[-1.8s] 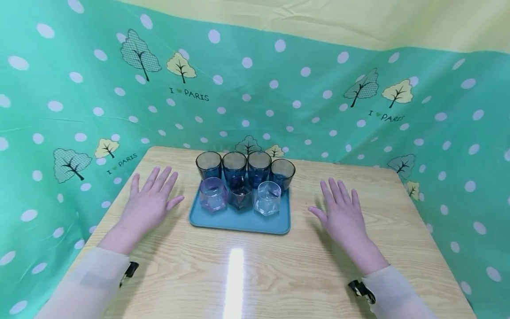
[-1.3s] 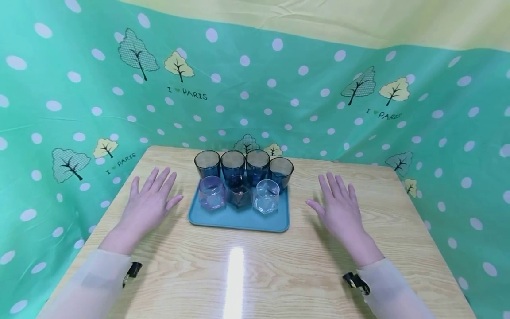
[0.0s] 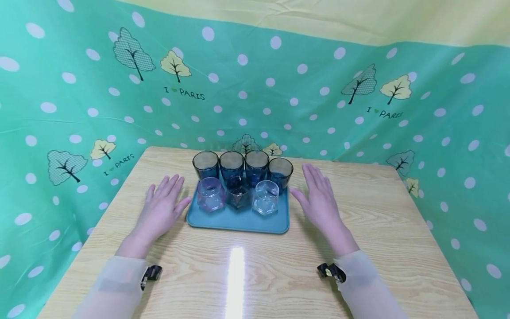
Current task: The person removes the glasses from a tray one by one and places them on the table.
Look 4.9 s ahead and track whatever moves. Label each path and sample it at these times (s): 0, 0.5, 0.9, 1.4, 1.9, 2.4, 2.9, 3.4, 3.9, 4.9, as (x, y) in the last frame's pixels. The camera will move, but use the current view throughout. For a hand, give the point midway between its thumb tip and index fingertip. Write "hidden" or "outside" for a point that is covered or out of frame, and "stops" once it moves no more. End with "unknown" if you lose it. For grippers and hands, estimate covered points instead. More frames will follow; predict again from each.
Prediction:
tall smoky blue glass: (279, 172) (279, 172) (279, 172) (279, 172) (279, 172) (279, 172) (279, 172) (280, 172) (280, 172) (293, 170)
left hand: (181, 189) (187, 188) (187, 187) (186, 190) (188, 196) (188, 200) stops
right hand: (296, 177) (291, 170) (288, 166) (284, 165) (282, 165) (282, 165) (281, 166) (277, 169) (277, 169) (293, 162)

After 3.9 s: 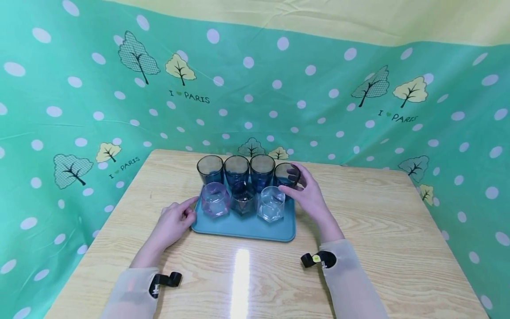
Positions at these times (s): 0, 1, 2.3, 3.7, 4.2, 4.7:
tall smoky blue glass: (286, 177) (300, 175) (316, 176) stops
right hand: (283, 174) (300, 167) (318, 168) stops

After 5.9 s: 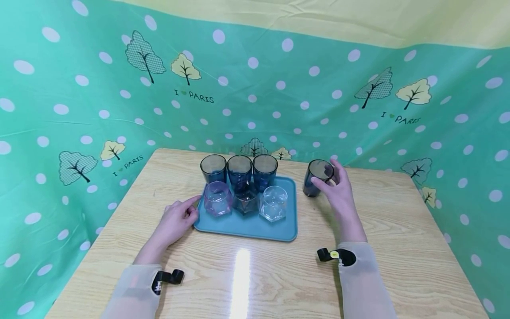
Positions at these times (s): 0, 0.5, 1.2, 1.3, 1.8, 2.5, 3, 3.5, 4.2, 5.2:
tall smoky blue glass: (265, 172) (265, 172) (265, 172) (265, 172) (265, 172) (265, 172) (265, 172) (264, 172) (264, 172) (274, 168)
right hand: (322, 168) (324, 165) (315, 158) (311, 157) (283, 156) (266, 159) (262, 161) (261, 163) (261, 164) (272, 159)

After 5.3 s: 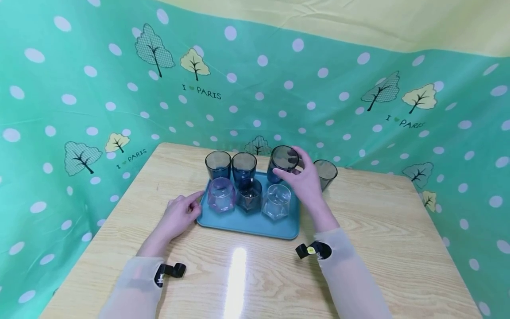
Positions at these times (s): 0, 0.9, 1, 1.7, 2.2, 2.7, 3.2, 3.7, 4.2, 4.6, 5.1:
tall smoky blue glass: (282, 165) (312, 166) (316, 166) (335, 181) (346, 187) (353, 186) (351, 185) (348, 185) stops
right hand: (280, 156) (314, 158) (318, 159) (338, 174) (352, 178) (360, 177) (357, 176) (353, 175) stops

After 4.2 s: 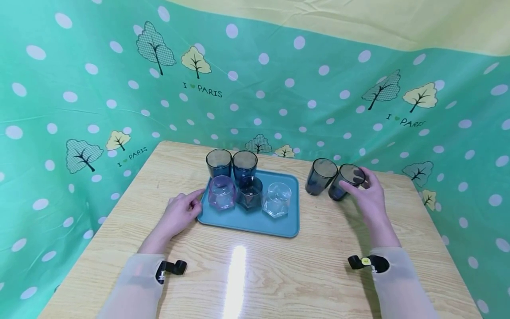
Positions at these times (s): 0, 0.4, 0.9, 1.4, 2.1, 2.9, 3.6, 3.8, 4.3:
right hand: (351, 173) (351, 172) (353, 170) (348, 159) (292, 145) (248, 153) (242, 156) (240, 157) (238, 159)

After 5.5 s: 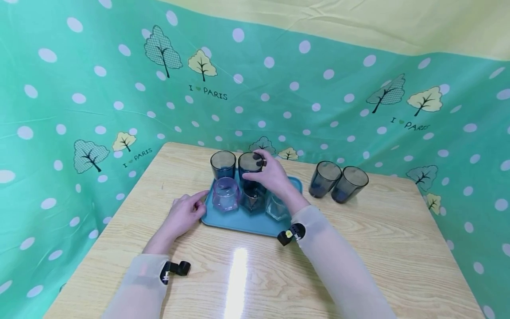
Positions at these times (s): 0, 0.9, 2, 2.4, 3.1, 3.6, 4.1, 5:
tall smoky blue glass: (250, 169) (272, 157) (313, 169) (331, 180) (354, 196) (368, 199) (377, 195) (377, 193)
right hand: (246, 162) (270, 148) (317, 158) (338, 170) (360, 186) (373, 188) (383, 185) (384, 182)

